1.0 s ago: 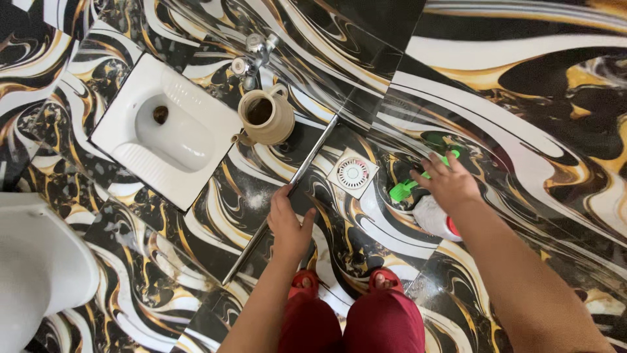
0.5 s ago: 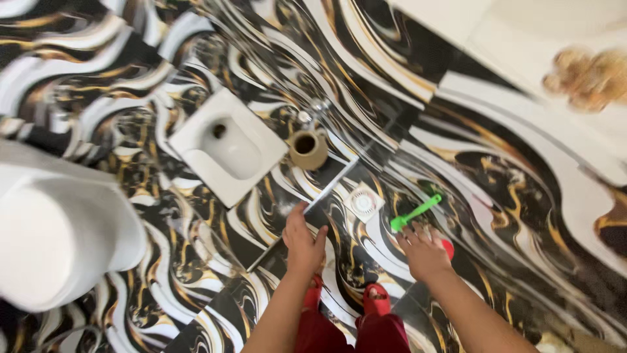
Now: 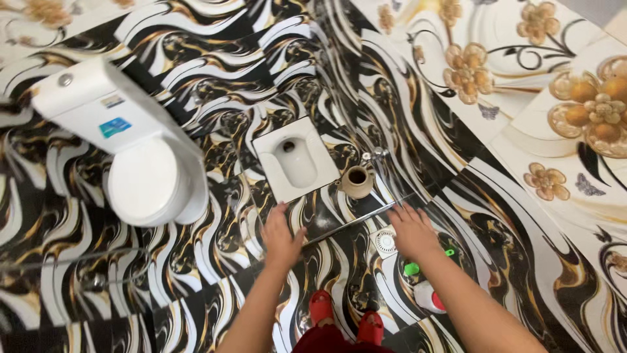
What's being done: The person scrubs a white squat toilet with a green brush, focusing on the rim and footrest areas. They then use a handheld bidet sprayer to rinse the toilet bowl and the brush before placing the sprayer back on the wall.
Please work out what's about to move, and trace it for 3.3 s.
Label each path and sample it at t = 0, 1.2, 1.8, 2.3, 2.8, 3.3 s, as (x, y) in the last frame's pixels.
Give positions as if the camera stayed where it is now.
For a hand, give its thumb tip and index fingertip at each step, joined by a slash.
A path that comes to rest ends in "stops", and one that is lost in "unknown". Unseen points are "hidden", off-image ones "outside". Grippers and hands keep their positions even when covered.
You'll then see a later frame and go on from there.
left hand: (303, 230)/(284, 206) (262, 267)/(230, 236) (268, 266)/(235, 234) (274, 269)/(241, 239) (276, 270)/(243, 240) (272, 284)/(225, 257)
right hand: (396, 234)/(391, 211) (356, 210)/(351, 176) (352, 210)/(341, 175) (350, 210)/(336, 176) (357, 210)/(342, 178) (384, 210)/(383, 168)

